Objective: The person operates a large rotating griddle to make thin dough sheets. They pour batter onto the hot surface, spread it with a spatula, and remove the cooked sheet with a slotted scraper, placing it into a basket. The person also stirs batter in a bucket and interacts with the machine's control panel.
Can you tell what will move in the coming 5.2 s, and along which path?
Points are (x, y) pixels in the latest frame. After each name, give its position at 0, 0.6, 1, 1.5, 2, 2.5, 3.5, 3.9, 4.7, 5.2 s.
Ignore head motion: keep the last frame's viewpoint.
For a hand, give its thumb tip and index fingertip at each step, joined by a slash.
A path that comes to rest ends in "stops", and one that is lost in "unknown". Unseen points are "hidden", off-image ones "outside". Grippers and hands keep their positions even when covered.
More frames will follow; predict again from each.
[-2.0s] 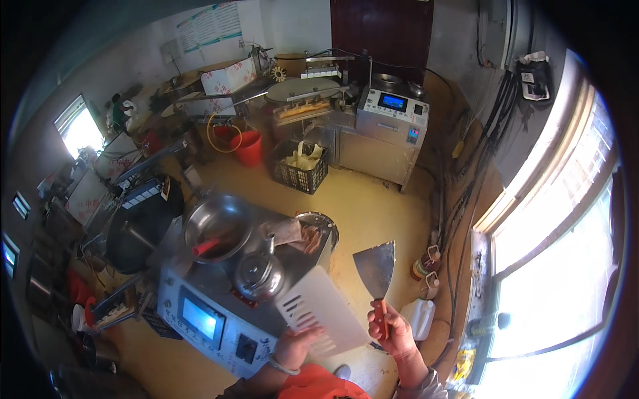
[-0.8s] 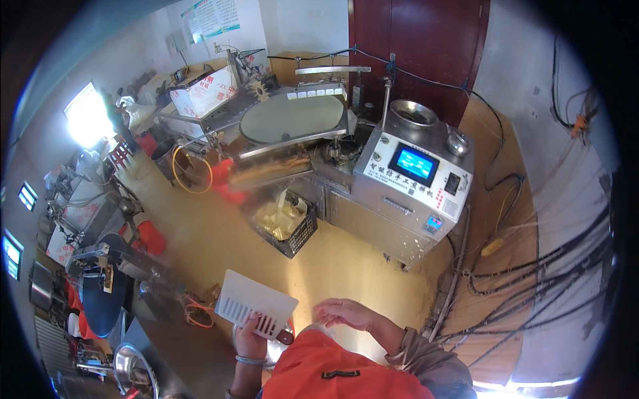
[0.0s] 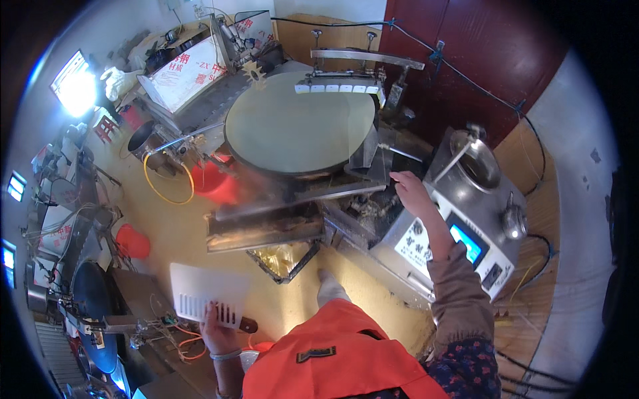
white slotted plastic scraper: (210, 295) (209, 231) (203, 231) (200, 234) (197, 251) (204, 283) (373, 230) (470, 200) (466, 179) hidden
metal spatula with wooden handle: (240, 322) (244, 279) (236, 277) (231, 278) (229, 289) (223, 297) (453, 224) (478, 212) (472, 249) (225, 215)
left hand: (211, 306)/(212, 301) (206, 265)/(209, 260) (202, 262)/(202, 255) (201, 262)/(201, 257) (203, 275)/(204, 270) (218, 287)/(220, 280) (358, 247)/(357, 241) (459, 212)/(456, 214) (444, 229)/(443, 230) (216, 256)/(224, 250)
right hand: (397, 185)/(391, 178) (351, 174)/(351, 172) (346, 174)/(345, 171) (341, 169)/(351, 172) (316, 224)/(328, 229) (245, 300)/(238, 301) (460, 256)/(458, 252) (487, 232)/(485, 229) (468, 278)/(471, 271) (241, 247)/(244, 239)

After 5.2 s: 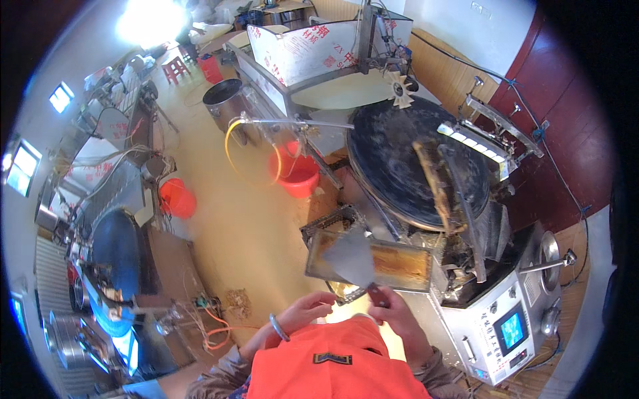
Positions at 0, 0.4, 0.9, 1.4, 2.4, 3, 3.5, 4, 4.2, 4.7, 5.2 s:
metal spatula with wooden handle: (357, 265) (228, 199) (183, 134) (196, 103) (230, 104) (219, 104) (227, 119) (227, 135) (236, 135) (245, 121) (240, 123)
left hand: (331, 306)/(336, 297) (234, 217)/(244, 214) (190, 141)/(196, 142) (197, 106)/(200, 110) (211, 104)/(211, 106) (213, 93)/(213, 95) (222, 118)/(223, 121) (232, 133)/(235, 135) (237, 135)/(240, 136) (248, 121)/(250, 121) (239, 127)/(240, 127)
right hand: (370, 311)/(373, 300) (232, 225)/(237, 217) (184, 147)/(189, 139) (188, 110)/(194, 108) (220, 110)/(222, 110) (216, 104)/(218, 108) (219, 107)/(224, 108) (218, 112)/(224, 114) stops

